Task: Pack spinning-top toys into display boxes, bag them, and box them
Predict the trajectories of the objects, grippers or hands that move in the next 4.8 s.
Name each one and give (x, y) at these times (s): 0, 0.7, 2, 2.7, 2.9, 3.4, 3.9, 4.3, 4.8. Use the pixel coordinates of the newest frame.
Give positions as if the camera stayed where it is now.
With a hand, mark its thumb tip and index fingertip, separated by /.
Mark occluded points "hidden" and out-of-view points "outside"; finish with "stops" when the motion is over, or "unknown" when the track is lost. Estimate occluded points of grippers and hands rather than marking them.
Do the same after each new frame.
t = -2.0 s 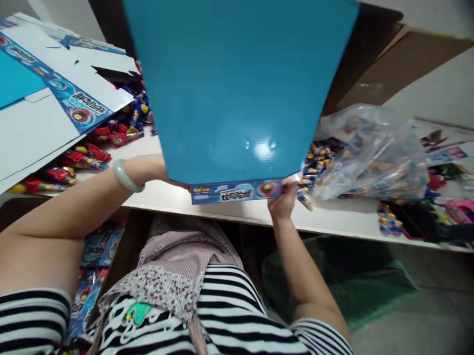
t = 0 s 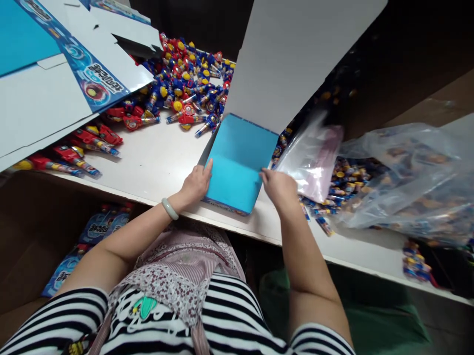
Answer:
blue display box: (238, 166) (236, 175) (233, 181) stops
red spinning-top toy: hidden hidden (182, 150) (253, 136) (238, 140) (224, 146) (225, 142) stops
red spinning-top toy: hidden hidden (187, 123) (155, 134) (157, 128) (175, 132) (233, 148) (235, 152) (227, 163)
red spinning-top toy: hidden hidden (175, 141) (175, 141) (175, 141) (175, 141) (177, 146) (181, 141) (208, 154)
left hand: (209, 173)/(211, 159) (207, 180)/(215, 173) (188, 133)/(192, 124) (161, 131)/(156, 131) (160, 124)/(158, 123) (180, 128)/(178, 124) (179, 150)/(171, 142) (174, 157)/(168, 156) (209, 182)/(200, 172)
right hand: (261, 169)/(264, 161) (240, 148)/(242, 150) (189, 155)/(180, 145) (244, 138)/(264, 118) (230, 144)/(241, 128) (221, 151)/(227, 136) (227, 152)/(236, 135) (230, 161)/(238, 145) (226, 170)/(229, 153)

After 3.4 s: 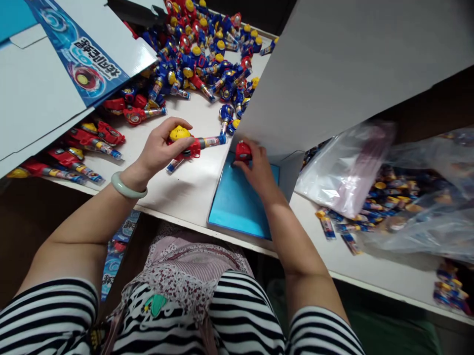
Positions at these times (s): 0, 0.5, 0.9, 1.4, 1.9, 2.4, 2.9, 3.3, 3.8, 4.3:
red spinning-top toy: (185, 141) (256, 161) (259, 166) (246, 176) stops
red spinning-top toy: (185, 155) (187, 150) (192, 144) (223, 162) (266, 196) (256, 202) (240, 199) stops
red spinning-top toy: hidden hidden hidden hidden hidden (115, 129) (175, 165) (259, 232) (254, 233) (238, 223)
left hand: (191, 137)/(189, 131) (189, 156)/(180, 145) (184, 164)/(177, 162) (223, 196)/(214, 183) (161, 154)/(147, 141) (135, 151)/(136, 137) (143, 178)/(144, 159) (189, 176)/(191, 168) (192, 158)/(192, 154) (225, 135)/(221, 131)
right hand: (239, 159)/(247, 139) (249, 166)/(262, 144) (250, 176)/(263, 157) (245, 184)/(249, 163) (252, 203)/(272, 189) (242, 209)/(250, 195) (229, 214)/(253, 176) (249, 233)/(263, 218) (238, 235)/(245, 226) (229, 232)/(230, 210)

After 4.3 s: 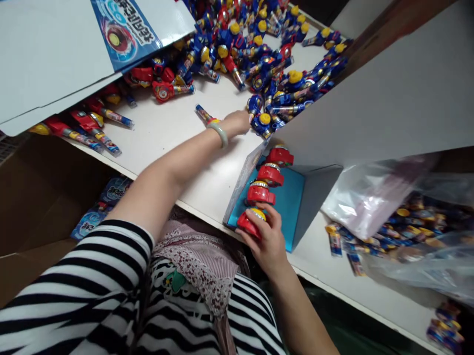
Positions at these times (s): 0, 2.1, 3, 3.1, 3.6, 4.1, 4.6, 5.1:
blue display box: (273, 197) (273, 197) (273, 197) (273, 197) (273, 197) (272, 204) (237, 182) (245, 181)
red spinning-top toy: (252, 222) (249, 232) stops
blue spinning-top toy: hidden (314, 178) (307, 179) (307, 180) (303, 180) (306, 177) (262, 149) (260, 146)
blue spinning-top toy: hidden hidden (386, 207) (378, 208) (337, 197) (282, 159) stops
right hand: (239, 229)/(247, 208) (308, 183)/(320, 163) (340, 202)/(393, 182) (348, 203)/(387, 185) (321, 200)/(333, 183) (312, 198)/(327, 180) (322, 141)/(337, 131) (334, 141)/(351, 133)

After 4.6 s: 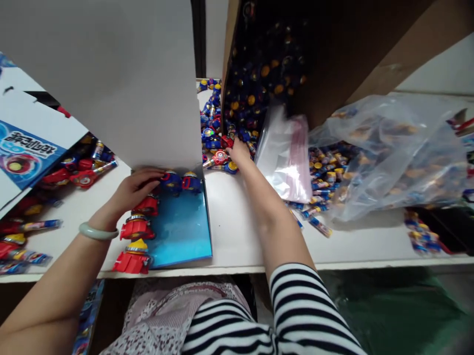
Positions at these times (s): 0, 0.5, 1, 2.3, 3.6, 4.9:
blue spinning-top toy: hidden hidden (250, 150) (167, 198) stops
blue spinning-top toy: hidden (226, 183) (226, 183) (239, 185) (176, 219) (162, 228)
blue spinning-top toy: hidden hidden hidden hidden (214, 185) (243, 226)
left hand: (160, 182)/(165, 176) (141, 182)/(145, 174) (132, 192)/(137, 185) (145, 246)/(154, 233) (116, 231)/(119, 225) (147, 247)/(151, 234)
right hand: (229, 149)/(235, 138) (238, 145)/(245, 134) (240, 157)/(249, 135) (236, 195)/(239, 180) (171, 233)/(157, 222) (237, 238)/(231, 215)

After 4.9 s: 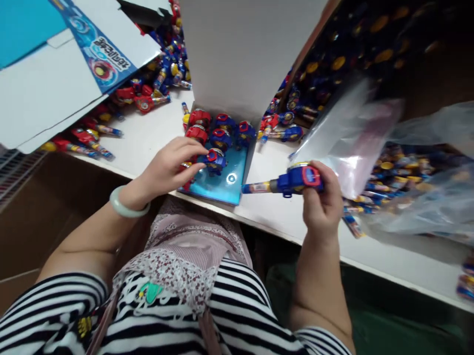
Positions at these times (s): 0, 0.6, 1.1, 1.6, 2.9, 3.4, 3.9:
red spinning-top toy: (187, 118) (187, 118) (185, 126) (119, 87) (134, 74) (141, 84) (189, 100)
red spinning-top toy: (270, 122) (270, 122) (273, 121) (306, 140) (189, 96) (191, 101) (279, 157)
blue spinning-top toy: (295, 180) (211, 182) stops
blue spinning-top toy: (290, 133) (290, 133) (290, 133) (290, 133) (293, 134) (239, 147) (239, 146)
left hand: (205, 165)/(210, 156) (172, 115)/(177, 111) (187, 127)/(185, 123) (150, 119)/(139, 119) (188, 126)/(171, 122) (184, 128)/(172, 125) (214, 146)/(212, 142)
right hand: (285, 189)/(291, 165) (222, 185)/(219, 157) (269, 120)/(281, 115) (311, 137)/(324, 118) (273, 144)/(313, 118) (236, 156)/(242, 137) (269, 164)/(288, 137)

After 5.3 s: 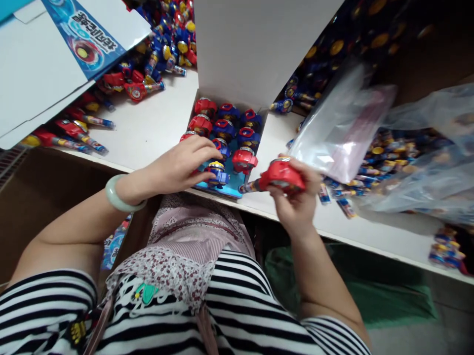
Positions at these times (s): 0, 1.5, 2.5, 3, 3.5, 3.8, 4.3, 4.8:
blue display box: (226, 148) (225, 140) (223, 143) (199, 125) (225, 156) stops
red spinning-top toy: (280, 177) (217, 104) stops
clear plastic bag: (344, 126) (344, 126) (344, 126) (344, 126) (344, 126) (355, 122) (350, 120) outside
left hand: (218, 175)/(225, 162) (192, 129)/(197, 103) unknown
right hand: (263, 186)/(287, 156) (262, 147)/(261, 120) (235, 198)/(238, 186) (244, 131)/(242, 129) (259, 103)/(255, 108) (327, 132)/(328, 129) (336, 112)/(326, 112) (249, 24)/(242, 33)

